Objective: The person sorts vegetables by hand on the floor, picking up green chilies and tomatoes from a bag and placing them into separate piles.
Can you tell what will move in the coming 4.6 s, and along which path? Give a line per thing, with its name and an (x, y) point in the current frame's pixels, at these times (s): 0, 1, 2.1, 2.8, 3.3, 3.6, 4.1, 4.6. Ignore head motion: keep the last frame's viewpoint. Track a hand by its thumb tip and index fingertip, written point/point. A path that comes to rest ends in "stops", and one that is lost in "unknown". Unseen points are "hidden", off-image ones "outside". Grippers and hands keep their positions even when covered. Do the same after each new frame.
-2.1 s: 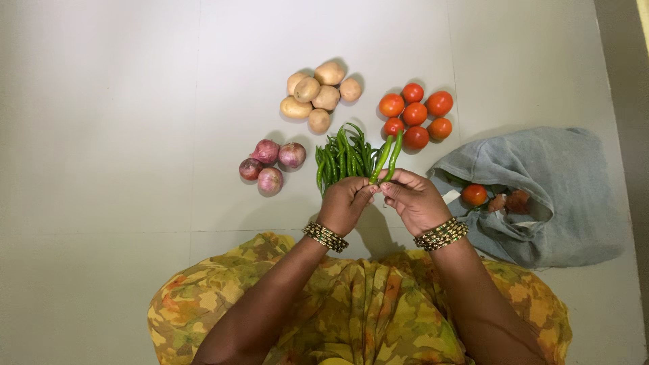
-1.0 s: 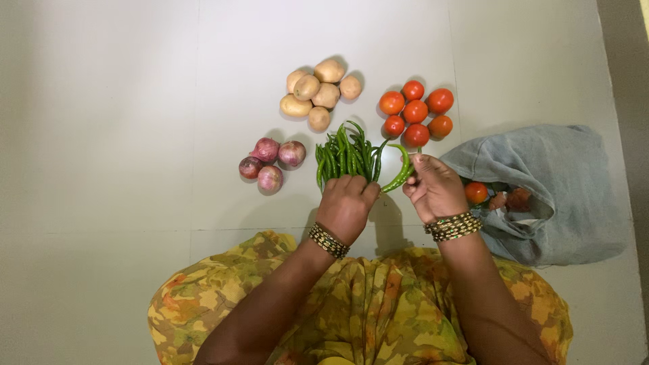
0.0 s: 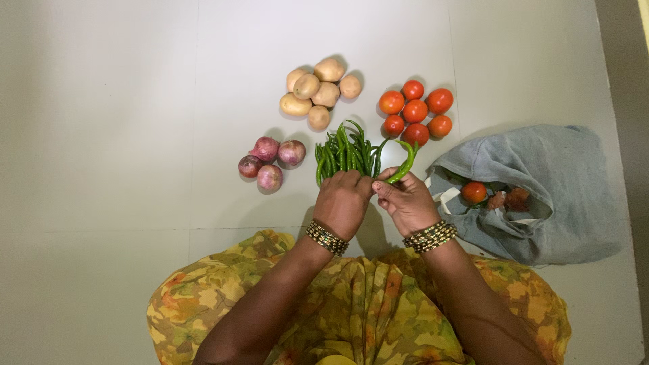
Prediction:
pair of green chilies: (404, 167) (406, 180) (416, 266) (434, 333) (443, 344) (437, 314) (397, 206) (401, 188)
left hand: (367, 191)/(366, 190) (372, 196)/(372, 191) (378, 306)/(371, 300) outside outside (403, 358)/(390, 354) (372, 233)/(365, 231) (371, 212)/(367, 210)
right hand: (380, 185)/(383, 178) (414, 159)/(414, 165) (403, 286)/(395, 269) (451, 321)/(429, 310) (427, 350)/(406, 329) (463, 298)/(437, 291) (377, 218)/(378, 212) (392, 183)/(394, 184)

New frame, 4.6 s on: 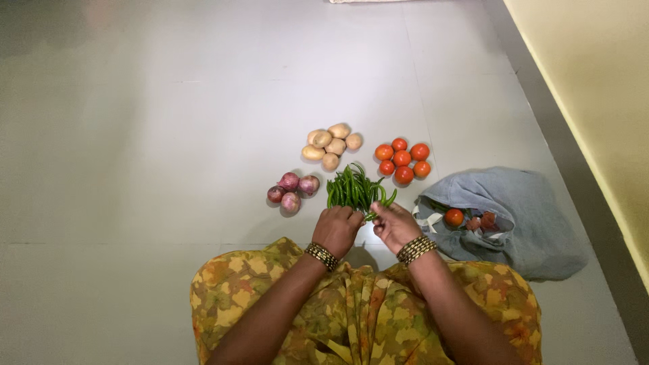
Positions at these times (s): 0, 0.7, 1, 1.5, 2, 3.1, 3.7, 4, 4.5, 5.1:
right hand: (375, 205)/(377, 207) (383, 202)/(381, 203) (368, 214)/(366, 213) (395, 199)/(390, 201) (383, 204)/(383, 205) (400, 193)/(395, 204) (373, 210)/(374, 210) (370, 213)/(370, 212) (390, 196)/(389, 201) (385, 198)/(383, 199)

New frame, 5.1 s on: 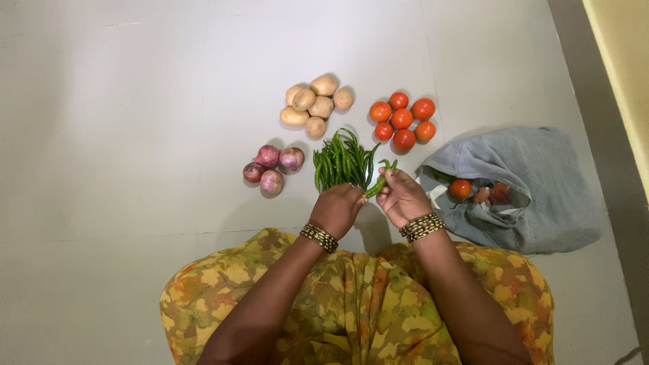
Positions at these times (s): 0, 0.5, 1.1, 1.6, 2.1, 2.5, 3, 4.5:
right hand: (389, 173)/(386, 174) (379, 180)/(375, 182) (404, 166)/(391, 172) (368, 189)/(370, 189) (399, 168)/(397, 175) (385, 178)/(379, 176) (377, 180)/(369, 184) (368, 189)/(370, 190)

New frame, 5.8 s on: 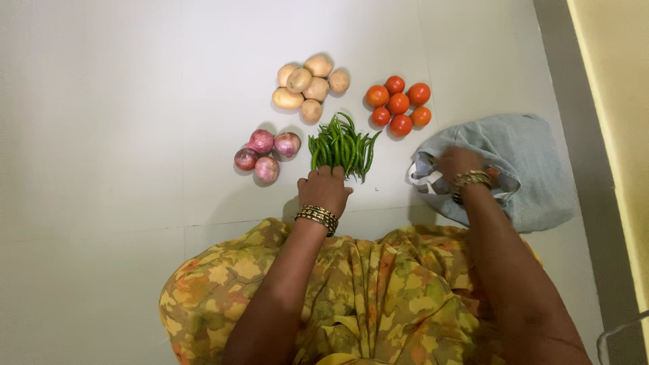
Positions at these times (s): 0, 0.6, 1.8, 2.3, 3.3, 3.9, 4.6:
orange-red tomato: hidden (449, 165) (377, 155) (375, 153) (376, 153) (385, 154) (374, 151)
left hand: (351, 190)/(338, 177) (352, 193)/(341, 180) (380, 157)/(373, 141) (373, 150)/(371, 140) (374, 151)/(371, 140) (388, 169)/(383, 139) (371, 151)/(370, 139)
right hand: (435, 161)/(444, 162) (442, 167)/(462, 160) (384, 156)/(372, 147) (378, 162)/(374, 137) (374, 172)/(375, 138) (405, 144)/(381, 154) (374, 167)/(378, 134)

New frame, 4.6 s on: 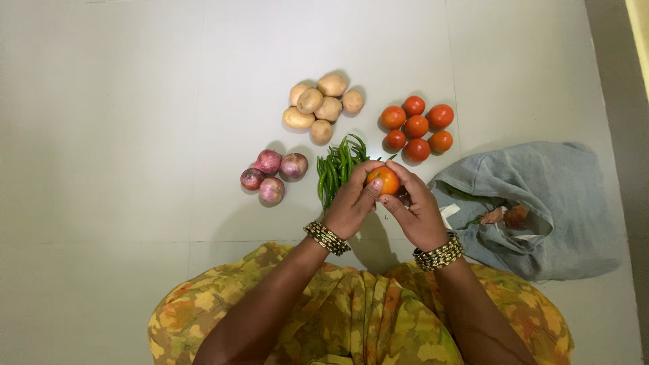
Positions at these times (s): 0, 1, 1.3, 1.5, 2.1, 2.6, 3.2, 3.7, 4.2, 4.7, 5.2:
orange-red tomato: (382, 181) (399, 188) (389, 182) (383, 185) (393, 186) (383, 185) (381, 186) (391, 187) (388, 185) (380, 182) (394, 185)
left hand: (379, 181)/(380, 165) (397, 204)/(397, 170) (387, 187)/(387, 166) (375, 177)/(381, 168) (395, 200)/(392, 165) (381, 186)/(376, 170) (377, 180)/(376, 170) (393, 199)/(386, 171) (390, 193)/(386, 171) (376, 176)/(379, 168) (396, 202)/(392, 169)
right hand: (381, 198)/(389, 162) (428, 169)/(397, 173) (394, 190)/(389, 167) (378, 205)/(384, 167) (414, 176)/(386, 174) (388, 191)/(382, 171) (380, 199)/(380, 168) (415, 174)/(386, 174) (403, 178)/(386, 170) (380, 197)/(381, 166) (418, 171)/(393, 183)

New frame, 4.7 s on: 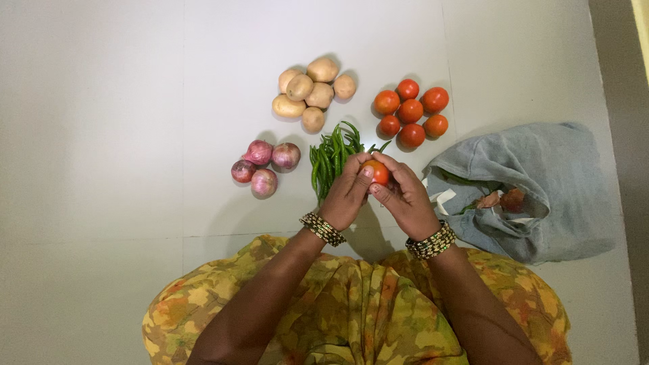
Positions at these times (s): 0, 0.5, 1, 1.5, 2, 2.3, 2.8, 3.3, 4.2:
orange-red tomato: (374, 173) (389, 176) (379, 170) (378, 175) (386, 173) (382, 169) (379, 169) (388, 171) (390, 160)
left hand: (370, 167)/(373, 158) (391, 193)/(386, 160) (373, 170)/(376, 159) (369, 167)/(377, 162) (388, 184)/(384, 159) (381, 174)/(383, 154) (370, 166)/(378, 155) (387, 182)/(385, 155) (387, 172)/(385, 146)
right hand: (374, 188)/(375, 157) (413, 161)/(387, 174) (378, 188)/(380, 155) (392, 175)/(382, 158) (410, 163)/(385, 164) (390, 175)/(383, 156) (381, 183)/(383, 151) (414, 157)/(388, 159) (401, 164)/(392, 142)

